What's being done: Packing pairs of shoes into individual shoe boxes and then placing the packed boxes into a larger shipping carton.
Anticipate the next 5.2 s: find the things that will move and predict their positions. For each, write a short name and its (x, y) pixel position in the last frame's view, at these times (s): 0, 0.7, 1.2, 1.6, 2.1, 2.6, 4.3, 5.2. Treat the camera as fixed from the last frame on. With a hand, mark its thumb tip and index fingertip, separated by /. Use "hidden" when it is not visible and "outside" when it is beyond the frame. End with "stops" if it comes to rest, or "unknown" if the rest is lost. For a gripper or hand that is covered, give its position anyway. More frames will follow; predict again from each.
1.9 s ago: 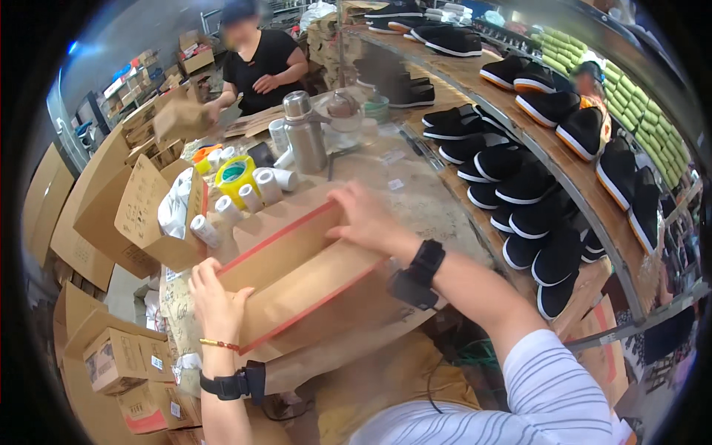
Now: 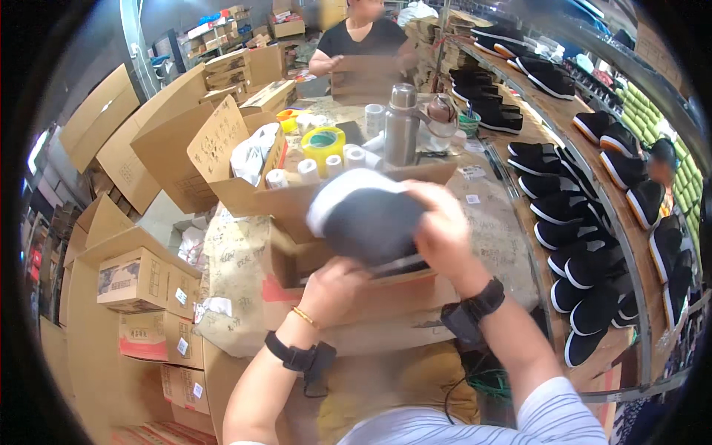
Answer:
brown shoe box with red stripe: (350, 267) (365, 253) (359, 262) (320, 282) hidden outside hidden hidden
brown shoe box with red stripe: hidden hidden (355, 193) (355, 193) (355, 193) (355, 193) (370, 277) (346, 257)
left hand: (350, 282)/(362, 275) (283, 250)/(296, 241) (338, 284)/(338, 232) (249, 339)/(202, 281) unknown
right hand: (421, 231)/(418, 226) (430, 224)/(435, 179) (413, 267)/(406, 219) (475, 245)/(437, 234) (392, 226)/(385, 216) (400, 218)/(395, 210) (481, 245)/(481, 231) (409, 214)/(420, 184)

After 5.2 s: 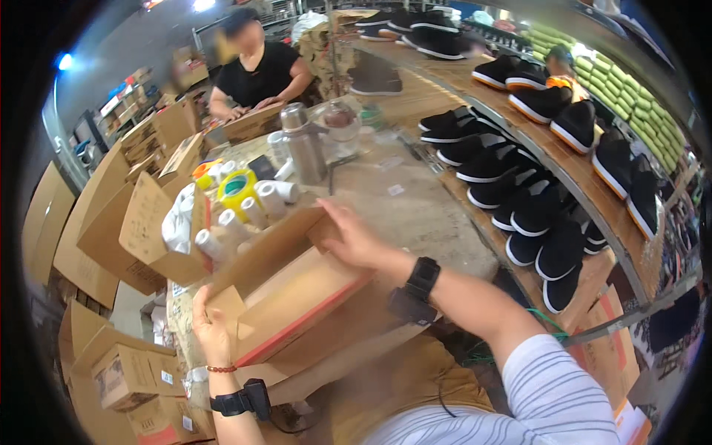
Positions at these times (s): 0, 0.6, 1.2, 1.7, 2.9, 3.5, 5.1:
brown shoe box with red stripe: (289, 291) (319, 287) (301, 284) (296, 287) (281, 260) (284, 274) (176, 418)
black shoe with white sole edge: (521, 208) (499, 192) (479, 278) (312, 293) hidden (293, 310) hidden
black shoe with white sole edge: (540, 214) (538, 207) (510, 242) (398, 271) (264, 299) (254, 290) hidden
left hand: (238, 309)/(204, 279) (265, 308)/(256, 280) (355, 329)/(352, 306) (293, 313)/(294, 292) (225, 301)/(220, 275) (229, 304)/(220, 280) outside
right hand: (327, 232)/(329, 199) (479, 211)/(490, 190) (497, 229)/(494, 228) (385, 284)/(372, 273) (332, 262)/(326, 253) (325, 242)/(315, 232) (323, 231)/(309, 215)

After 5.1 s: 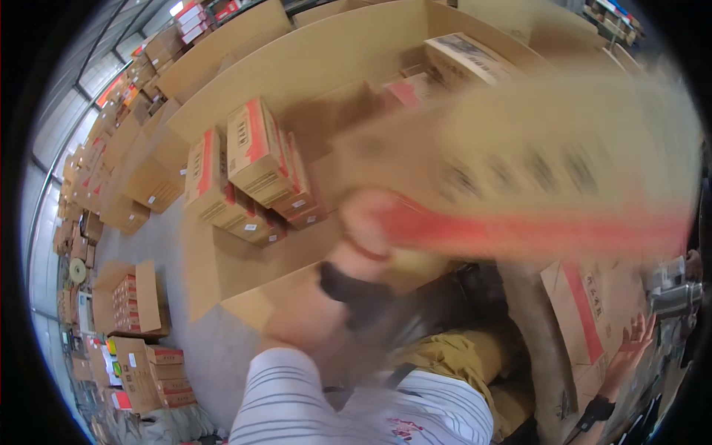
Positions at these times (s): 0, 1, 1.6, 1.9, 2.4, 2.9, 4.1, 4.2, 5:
brown shoe box with red stripe: (523, 178) (290, 125) stops
brown shoe box with red stripe: (590, 311) (590, 311) (623, 326) (641, 343) (627, 319) (648, 350) (632, 356) (635, 356) (639, 351)
left hand: (379, 203)/(414, 184) (316, 128)/(300, 122) (586, 296)/(594, 244) (596, 278)/(616, 236) (573, 273)/(582, 239) (619, 323)/(628, 276) (621, 286)/(648, 265) (624, 285)/(650, 264) (621, 309)/(635, 307)
right hand: (646, 344)/(653, 327) (611, 363)/(612, 357) (581, 399)/(602, 395) (600, 402)/(616, 388) (576, 372)/(604, 357) (589, 406)/(612, 396) (638, 358)/(657, 351) (638, 365)/(656, 357) outside

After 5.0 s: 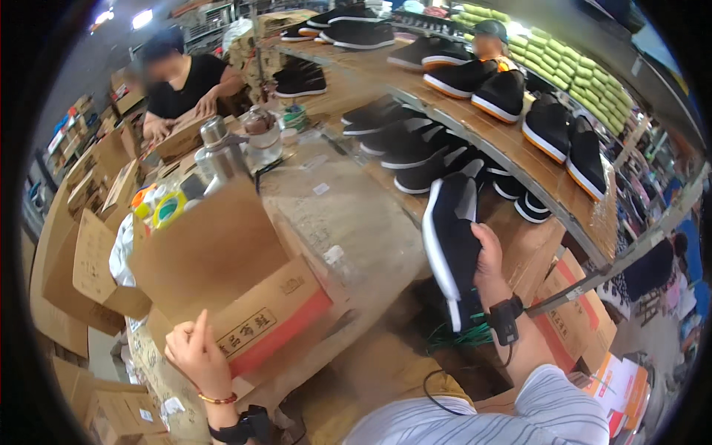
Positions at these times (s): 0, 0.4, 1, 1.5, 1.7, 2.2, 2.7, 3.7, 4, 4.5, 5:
brown shoe box with red stripe: (239, 295) (204, 335) (204, 335) (229, 322) (221, 335) (226, 331) (208, 351) outside stops
brown shoe box with red stripe: hidden (202, 397) (202, 397) (202, 397) (202, 397) (202, 397) (202, 397) (202, 397) (223, 328) (231, 305) (237, 290)
black shoe with white sole edge: (447, 239) (322, 289) (271, 319) (267, 317) hidden hidden hidden hidden hidden hidden hidden
black shoe with white sole edge: (467, 250) (390, 238) (225, 288) (242, 297) hidden hidden hidden hidden hidden hidden hidden
left hand: (212, 332)/(204, 311) (319, 350)/(293, 309) (271, 334)/(266, 319) (221, 315)/(193, 307) (211, 342)/(210, 331) (270, 341)/(235, 294) (242, 380)/(201, 383) (187, 429)/(158, 424) (223, 401)/(193, 392) (158, 348)/(159, 327) (206, 327)/(166, 297)
right hand: (471, 225)/(463, 227) (381, 256)/(360, 251) (267, 262)/(259, 259) (321, 223)/(316, 199) (324, 228)/(301, 202) (317, 290)/(285, 260) (335, 268)/(312, 265) (359, 292)/(351, 275) (346, 319)/(337, 280) (342, 265)/(323, 220) (277, 244)/(270, 232)

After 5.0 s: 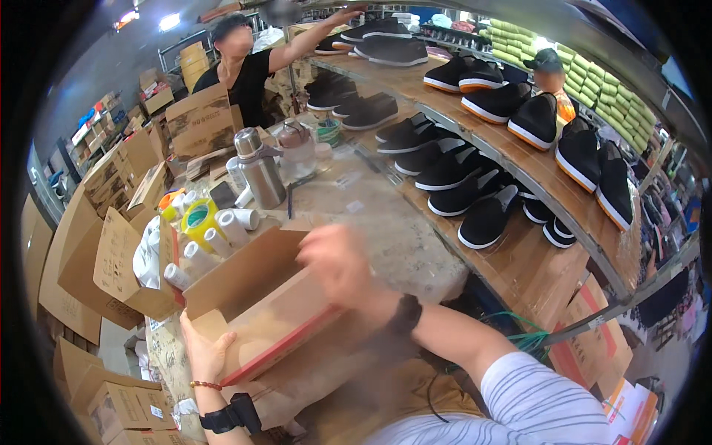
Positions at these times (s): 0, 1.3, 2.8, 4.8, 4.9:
brown shoe box with red stripe: (267, 306) (286, 323) (250, 318) hidden hidden
black shoe with white sole edge: (462, 195) (453, 222) (285, 330) hidden hidden
black shoe with white sole edge: (487, 219) (468, 257) (269, 299) hidden hidden
left hand: (229, 336)/(189, 304) (269, 373)/(260, 350) (243, 329)/(201, 313) unknown
right hand: (310, 263)/(304, 250) (470, 211)/(456, 216) (327, 249)/(328, 230) (367, 309)/(366, 307) (377, 299)/(375, 294)

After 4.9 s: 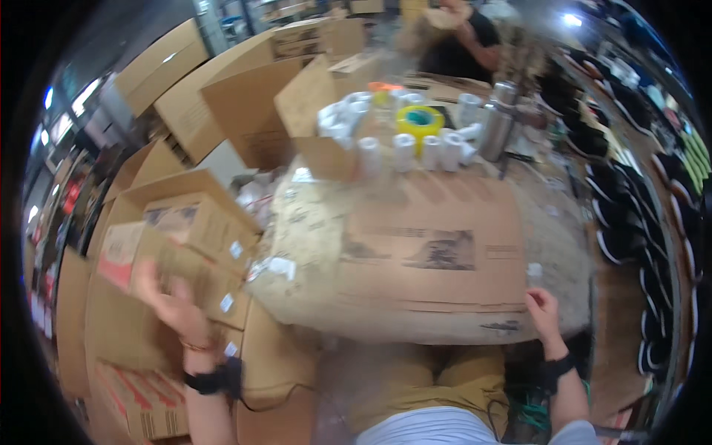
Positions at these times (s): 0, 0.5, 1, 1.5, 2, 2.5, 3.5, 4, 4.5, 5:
brown shoe box with black print: (434, 245) (433, 251) (465, 232) (456, 233) (460, 258) (474, 264) (459, 238) (447, 218) (460, 244) (462, 244)
black shoe with orange sole: hidden hidden hidden hidden hidden hidden (480, 261) (439, 267) hidden hidden
black shoe with orange sole: hidden hidden hidden hidden hidden hidden (563, 280) (455, 235) hidden hidden
left hand: (182, 280)/(158, 265) (327, 287)/(309, 260) (358, 197)/(375, 191) (414, 242)/(387, 176) (416, 243)/(419, 205) (431, 266)/(441, 239) (439, 270)/(450, 251) (378, 223)/(385, 192) (376, 239)/(382, 223) (415, 286)/(436, 224)
right hand: (522, 298)/(523, 293) (493, 310)/(517, 282) (581, 253)/(576, 229) (547, 209)/(549, 201) (525, 242)/(537, 211) unknown

